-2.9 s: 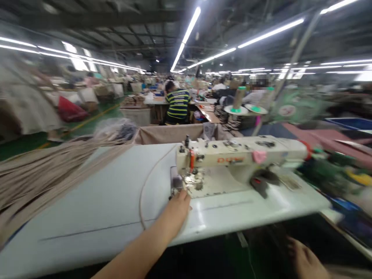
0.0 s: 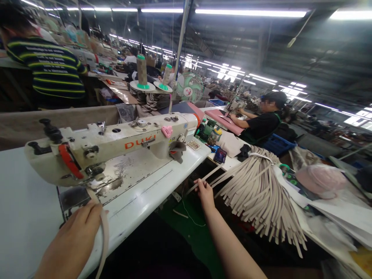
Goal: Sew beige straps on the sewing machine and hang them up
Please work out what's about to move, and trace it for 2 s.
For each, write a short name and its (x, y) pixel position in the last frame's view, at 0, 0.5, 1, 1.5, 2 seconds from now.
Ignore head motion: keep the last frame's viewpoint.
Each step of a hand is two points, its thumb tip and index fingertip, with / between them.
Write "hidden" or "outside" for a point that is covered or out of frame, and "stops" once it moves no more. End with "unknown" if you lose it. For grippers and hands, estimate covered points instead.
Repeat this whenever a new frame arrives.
beige strap: (105, 231) (108, 232) (111, 232) (91, 197) (25, 160)
beige strap: (210, 174) (164, 188) (117, 225) (120, 222) (124, 213)
pink thread snips: hidden (171, 199) (140, 231) (140, 229) (141, 222)
right hand: (199, 178)/(195, 182) (160, 200)/(159, 200) (126, 236)/(130, 231) (130, 229)/(128, 232) (131, 226)/(126, 221)

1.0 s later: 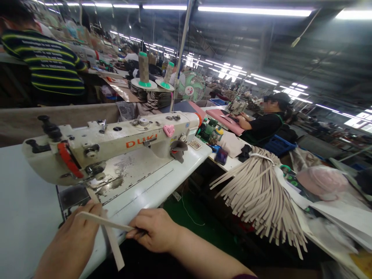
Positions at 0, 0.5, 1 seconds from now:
beige strap: (109, 232) (88, 197) (18, 159)
beige strap: (115, 226) (119, 223) (122, 213)
pink thread snips: (139, 232) (139, 230) (140, 222)
left hand: (90, 221)/(100, 209) (90, 215)/(100, 201) (98, 208)/(100, 204)
right hand: (125, 238)/(129, 231) (129, 229)/(126, 233) (129, 226)/(125, 222)

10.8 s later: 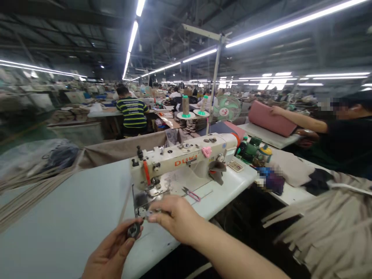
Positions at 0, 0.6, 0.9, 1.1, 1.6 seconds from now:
metal bobbin case: (134, 230) (158, 214) (158, 211) (151, 211) (161, 210)
small thread bobbin: (148, 216) (158, 213) (159, 212) stops
left hand: (129, 238)/(129, 222) (156, 216)/(161, 200) (157, 213)/(160, 201) (150, 210)/(156, 201) (163, 207)/(165, 202)
right hand: (141, 208)/(142, 206) (159, 209)/(161, 222) (160, 205)/(161, 225) (169, 200)/(169, 208) (178, 202)/(173, 197)

